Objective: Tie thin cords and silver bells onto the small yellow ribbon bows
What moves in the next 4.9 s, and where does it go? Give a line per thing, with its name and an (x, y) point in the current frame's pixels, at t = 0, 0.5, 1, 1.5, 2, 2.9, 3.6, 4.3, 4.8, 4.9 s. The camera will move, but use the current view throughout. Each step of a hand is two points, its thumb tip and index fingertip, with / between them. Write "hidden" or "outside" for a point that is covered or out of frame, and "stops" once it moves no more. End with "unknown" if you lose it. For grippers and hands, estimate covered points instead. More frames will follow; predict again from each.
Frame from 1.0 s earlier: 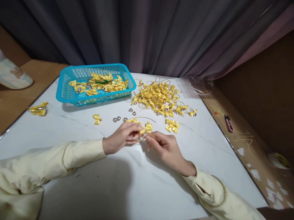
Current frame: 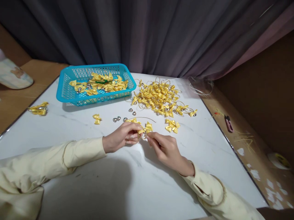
yellow ribbon bow with silver bell and thin cord: (142, 131) (142, 131) (142, 131) (143, 132) (144, 131) (145, 134) (146, 135) (146, 134) (144, 137) (144, 138)
left hand: (143, 129)/(138, 136) (142, 129)/(139, 136) (143, 130)/(137, 135) (143, 129)/(137, 135) (144, 127)/(137, 132) (147, 131)/(144, 139) (147, 136)/(147, 142) (147, 133)/(144, 140) (146, 136)/(144, 141) (145, 137)/(145, 142)
right hand: (149, 138)/(146, 142) (150, 138)/(146, 141) (155, 142)/(146, 141) (152, 139)/(146, 142) (148, 139)/(148, 146) (148, 139)/(147, 146) (148, 133)/(151, 150) (150, 139)/(150, 148) (148, 134)/(152, 133) (145, 133)/(150, 137)

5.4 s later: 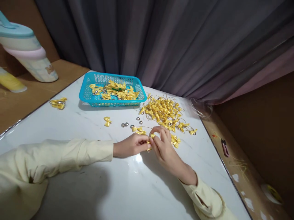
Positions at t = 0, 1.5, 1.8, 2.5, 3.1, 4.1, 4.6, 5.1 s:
yellow ribbon bow with silver bell and thin cord: (150, 145) (152, 151) (153, 151) (154, 141) (154, 140) (152, 140) stops
left hand: (151, 146)/(149, 151) (151, 152)/(146, 157) (153, 153)/(148, 157) (154, 143)/(150, 148) (154, 142)/(152, 148) (153, 140)/(149, 146) (153, 141)/(149, 147) (154, 143)/(149, 148)
right hand: (152, 140)/(151, 146) (231, 104)/(219, 114) unknown

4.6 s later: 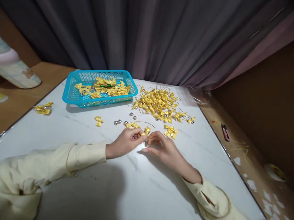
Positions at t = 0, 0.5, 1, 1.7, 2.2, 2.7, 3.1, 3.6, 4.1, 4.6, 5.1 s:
yellow ribbon bow with silver bell and thin cord: (145, 134) (145, 135) (147, 139) (148, 143) (148, 143) (149, 149) (147, 137) (145, 134) (144, 131) stops
left hand: (146, 136)/(143, 142) (147, 137)/(143, 143) (147, 142)/(139, 146) (147, 148)/(141, 152) (145, 147)/(139, 149) (147, 154)/(139, 156) (148, 141)/(141, 146) (147, 137)/(140, 144) (146, 132)/(141, 138) stops
right hand: (143, 148)/(149, 141) (144, 143)/(148, 155) (152, 135)/(153, 146) (155, 135)/(153, 143) (162, 152)/(157, 158) (154, 139)/(157, 149) (162, 147)/(159, 152) (152, 146)/(150, 155) (152, 139)/(152, 147) (160, 134)/(160, 142) (146, 143)/(145, 141)

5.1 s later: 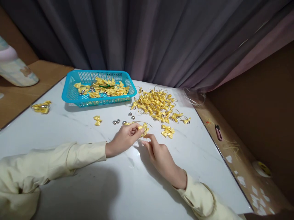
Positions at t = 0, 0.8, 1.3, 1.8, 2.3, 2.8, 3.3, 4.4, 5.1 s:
right hand: (144, 142)/(143, 140) (156, 133)/(155, 141) (151, 137)/(151, 134) (147, 143)/(145, 145) (145, 139)/(146, 148) (144, 139)/(147, 150) (143, 140)/(146, 150) (143, 139)/(145, 150) (141, 140)/(147, 137)

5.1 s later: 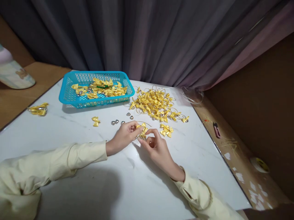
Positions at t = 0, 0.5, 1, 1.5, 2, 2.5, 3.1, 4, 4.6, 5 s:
yellow ribbon bow with silver bell and thin cord: (142, 130) (141, 130) (143, 130) (142, 132) (144, 139) (146, 139) (145, 145) (145, 150) stops
left hand: (145, 127)/(138, 133) (147, 128)/(140, 135) (147, 131)/(141, 137) (147, 132)/(139, 138) (147, 140)/(140, 144) (149, 142)/(141, 145) (148, 147)/(140, 150) (148, 152)/(139, 154) (148, 155)/(139, 155) (152, 153)/(141, 155)
right hand: (140, 140)/(145, 136) (142, 137)/(142, 143) (142, 137)/(142, 143) (160, 125)/(161, 123) (142, 134)/(139, 124) (144, 130)/(146, 123) (157, 115)/(161, 109) (169, 113)/(169, 112) (149, 149)/(152, 153) (150, 145)/(156, 149)

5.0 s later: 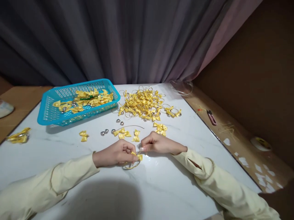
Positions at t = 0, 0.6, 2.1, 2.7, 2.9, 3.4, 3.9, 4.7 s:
yellow ribbon bow with silver bell and thin cord: (137, 157) (140, 154) (137, 147) (136, 144) (133, 145) (134, 141) (134, 135) (132, 135)
pink thread snips: (211, 117) (211, 117) (211, 117) (212, 117) (211, 116) (208, 113) (147, 133) (146, 138)
left hand: (142, 159)/(132, 163) (141, 155)/(135, 162) (140, 143)/(142, 146) (137, 138)/(142, 139) (136, 136)/(140, 138) (133, 133)/(133, 138) (131, 129)/(135, 129) (132, 130)/(133, 131)
right hand: (141, 150)/(149, 152) (141, 148)/(149, 151) (209, 115)/(209, 119) (211, 120)/(216, 124) unknown

